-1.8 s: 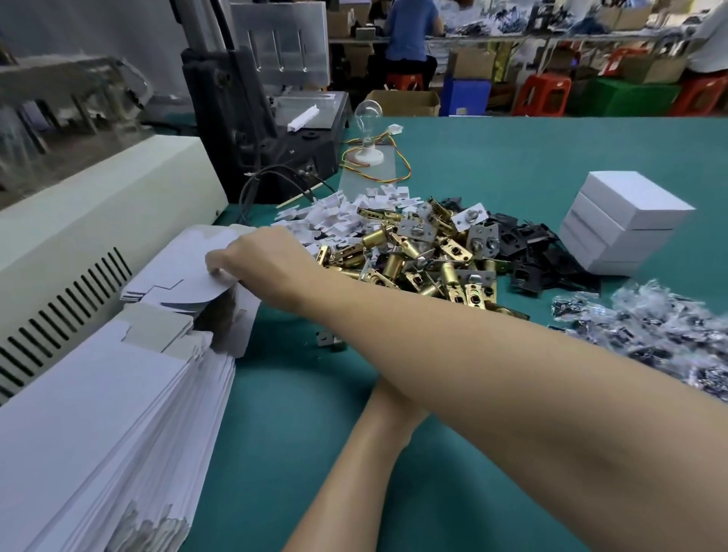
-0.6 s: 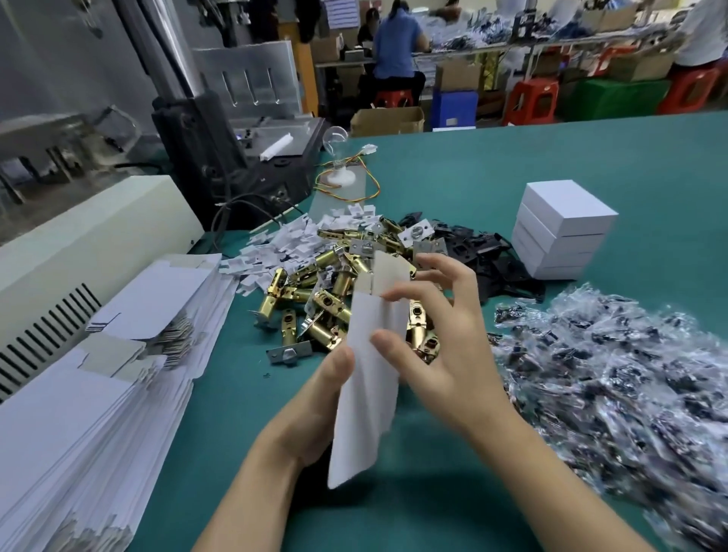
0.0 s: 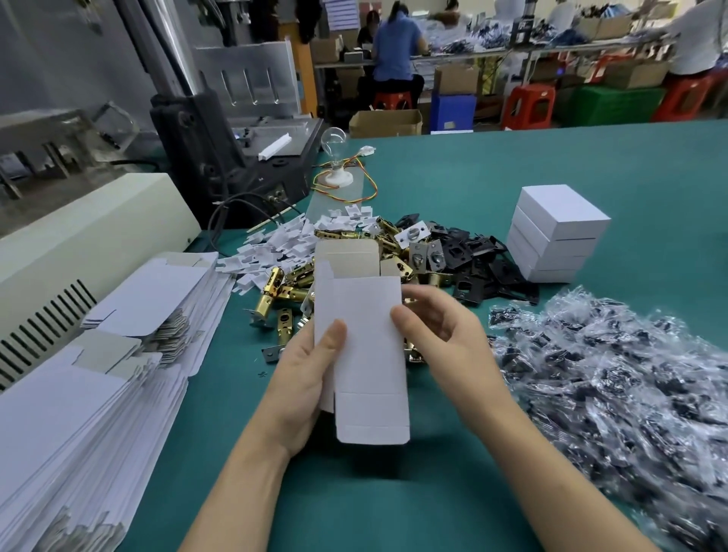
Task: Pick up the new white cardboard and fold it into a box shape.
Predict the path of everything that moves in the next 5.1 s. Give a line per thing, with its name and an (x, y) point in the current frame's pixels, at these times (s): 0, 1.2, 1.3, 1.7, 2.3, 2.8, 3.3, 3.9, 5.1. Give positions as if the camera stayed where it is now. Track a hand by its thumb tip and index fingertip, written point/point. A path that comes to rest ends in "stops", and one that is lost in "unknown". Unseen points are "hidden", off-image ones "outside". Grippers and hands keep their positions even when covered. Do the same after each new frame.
white cardboard box: (364, 345) (377, 352) (377, 355) (383, 376) (385, 380) (387, 385) (387, 392) (390, 404) (401, 367)
left hand: (347, 314)/(356, 307) (341, 311)/(318, 273) (348, 315)/(327, 271) (346, 321)/(357, 303) (347, 327)/(364, 306) (352, 327)/(350, 295) (349, 334)/(364, 318) (381, 346)/(371, 313) (444, 402)/(375, 294)
right hand: (393, 311)/(393, 289) (403, 304)/(402, 268) (395, 309)/(397, 270) (390, 315)/(386, 308) (398, 304)/(390, 318) (399, 306)/(405, 281) (397, 310)/(391, 315) (391, 317)/(385, 319) (409, 315)/(405, 305)

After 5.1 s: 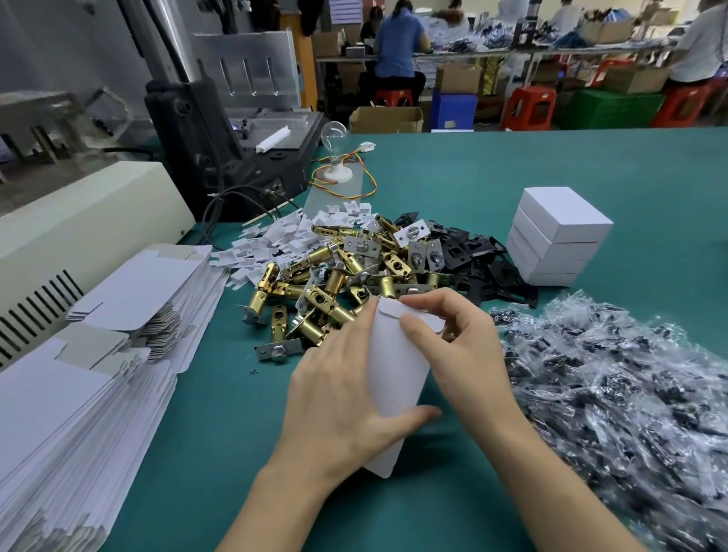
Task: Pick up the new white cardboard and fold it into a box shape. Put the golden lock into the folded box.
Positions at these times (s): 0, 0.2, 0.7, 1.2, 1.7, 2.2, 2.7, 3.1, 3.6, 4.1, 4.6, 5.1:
white cardboard box: (398, 370) (401, 357) (404, 356) (402, 356) (400, 359) (398, 362) (373, 362) (403, 389) (400, 405) (356, 346) (367, 361) (386, 366)
left hand: (442, 407)/(373, 294) (423, 401)/(384, 299) (417, 401)/(389, 300) (416, 404)/(394, 297) (412, 407)/(392, 302) (408, 413)/(393, 304) (392, 377)/(373, 296) (353, 326)/(374, 300) (405, 371)/(396, 322) (385, 356)/(371, 315) (396, 380)/(389, 340) (406, 399)/(407, 358)
right hand: (408, 316)/(403, 306) (412, 306)/(411, 304) (418, 301)/(420, 306) (419, 304)/(419, 303) (418, 310)/(417, 313) (417, 315)/(413, 317) (401, 312)/(374, 293) (423, 297)/(408, 304) (405, 303)/(386, 332) (387, 326)/(391, 327) (436, 288)/(423, 322) (397, 282)/(391, 273)

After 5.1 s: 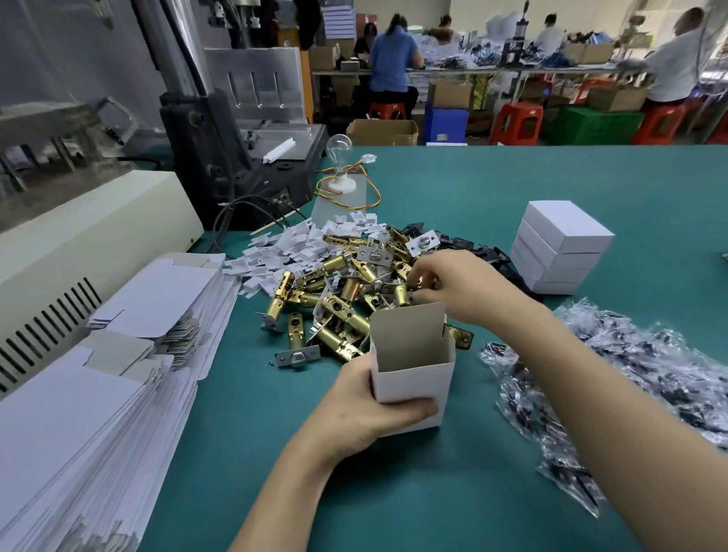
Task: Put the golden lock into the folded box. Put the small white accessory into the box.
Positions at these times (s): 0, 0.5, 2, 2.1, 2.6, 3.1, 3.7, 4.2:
white cardboard box: (411, 370) (395, 366) (402, 363) (403, 362) (401, 364) (408, 360) (412, 360) (404, 364)
golden lock latch: (446, 349) (446, 349) (416, 312) (416, 323) hidden hidden hidden hidden
left hand: (430, 403)/(433, 363) (413, 398)/(410, 360) (433, 381)/(407, 329) (433, 380)/(411, 328) (427, 387)/(409, 342) (325, 286)/(350, 307) (271, 276)/(267, 270) (269, 276)/(268, 266)
right hand: (413, 290)/(407, 282) (472, 334)/(440, 324) (417, 289)/(410, 272) (410, 309)/(403, 291) (403, 332)/(389, 329) (404, 366)/(416, 336) (402, 379)/(436, 352) (400, 390)/(412, 343)

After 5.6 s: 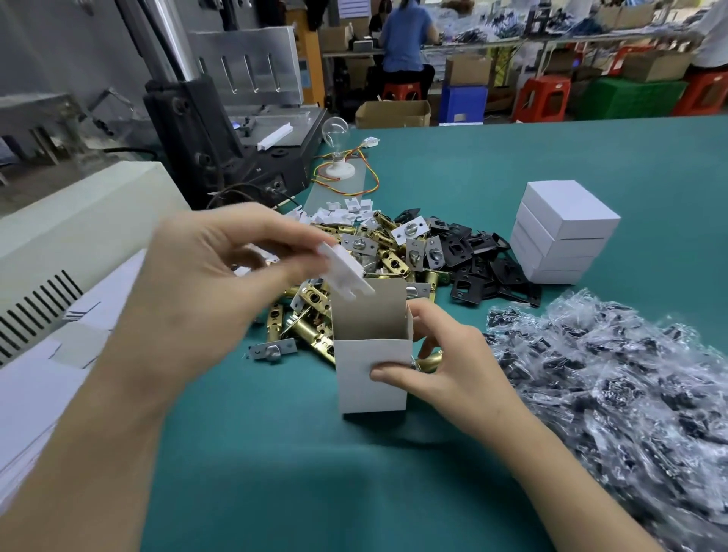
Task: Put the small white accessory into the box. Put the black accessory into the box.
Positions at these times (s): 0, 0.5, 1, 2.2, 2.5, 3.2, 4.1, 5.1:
small white plastic accessory: (345, 271) (358, 325) hidden hidden hidden hidden hidden hidden
black plate accessory: (466, 290) (466, 290) (466, 290) (462, 297) (456, 260) (385, 271) hidden hidden
left hand: (329, 263)/(335, 238) (366, 304)/(379, 299) (369, 336)/(358, 283) (384, 401)/(380, 359) (381, 400)/(378, 354) (379, 393)/(369, 343) (376, 399)/(372, 341) (377, 399)/(373, 340)
right hand: (369, 373)/(386, 323) (374, 375)/(386, 321) (380, 362)/(393, 319) (458, 305)/(464, 294) (467, 240)/(460, 248) (408, 252)/(412, 259) (392, 251)/(383, 257) (505, 316)/(497, 299)

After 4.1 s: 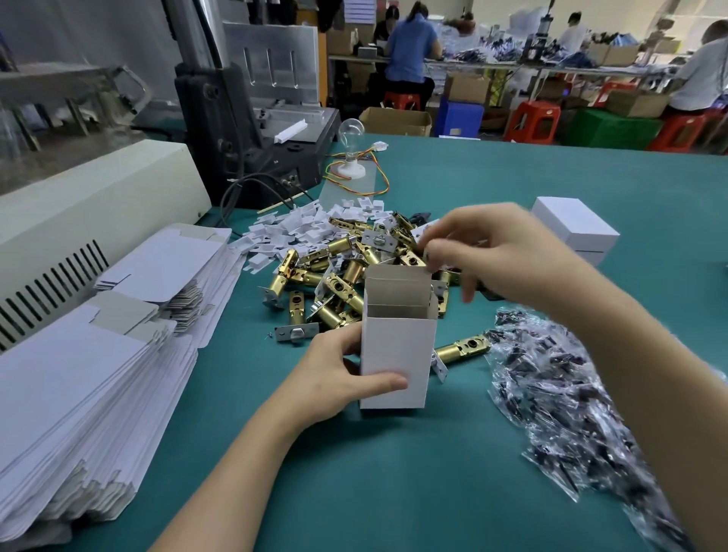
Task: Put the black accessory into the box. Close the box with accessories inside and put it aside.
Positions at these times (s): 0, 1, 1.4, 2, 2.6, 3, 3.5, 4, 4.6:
white cardboard box: (398, 341) (399, 342) (399, 339) (398, 348) (386, 329) (383, 323) (388, 332) (389, 333) (392, 344)
small clear bag of screws: hidden (502, 320) (475, 269) (391, 301) hidden hidden hidden hidden hidden
left hand: (406, 378)/(401, 327) (407, 378)/(402, 325) (407, 373)/(403, 322) (407, 377)/(403, 329) (398, 361)/(387, 312) (377, 322)/(364, 284) (364, 307)/(377, 299) (364, 307)/(353, 271) (366, 304)/(375, 301)
right hand: (433, 244)/(424, 249) (512, 316)/(504, 301) (473, 262)/(482, 258) (401, 284)/(373, 274) (420, 259)/(420, 244) (408, 303)/(408, 275) (414, 308)/(401, 298) (417, 305)/(418, 289) (430, 312)/(401, 311)

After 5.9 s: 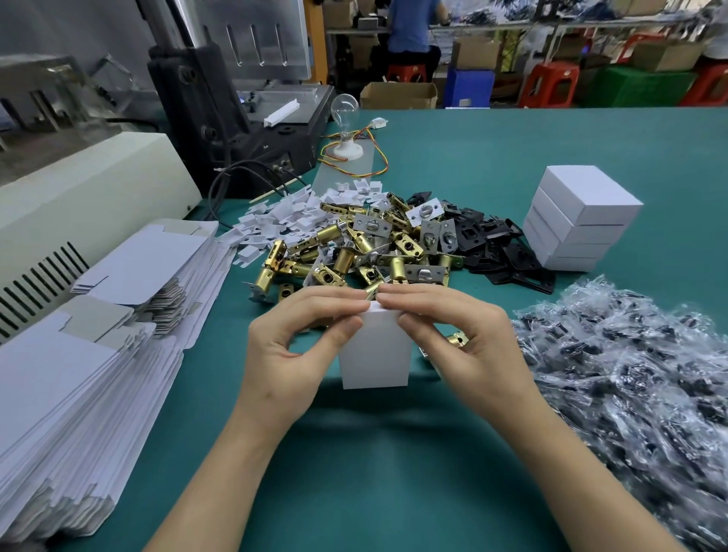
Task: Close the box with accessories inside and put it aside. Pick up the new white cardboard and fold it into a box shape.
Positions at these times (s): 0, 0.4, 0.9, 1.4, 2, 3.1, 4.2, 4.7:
white cardboard box: (375, 345) (375, 345) (375, 345) (374, 345) (373, 329) (590, 170) stops
flat white cardboard blank: (144, 262) (144, 262) (144, 262) (144, 262) (144, 262) (144, 262) (130, 262) (128, 262)
left hand: (355, 314)/(366, 303) (359, 317)/(365, 304) (359, 311)/(362, 305) (366, 328)/(365, 311) (329, 296)/(336, 275) (337, 297)/(343, 282) unknown
right hand: (402, 315)/(383, 298) (400, 316)/(391, 305) (395, 316)/(391, 306) (397, 328)/(392, 315) (353, 354)/(390, 272) (570, 188)/(610, 163) (189, 270)/(148, 253) (205, 273)/(168, 267)

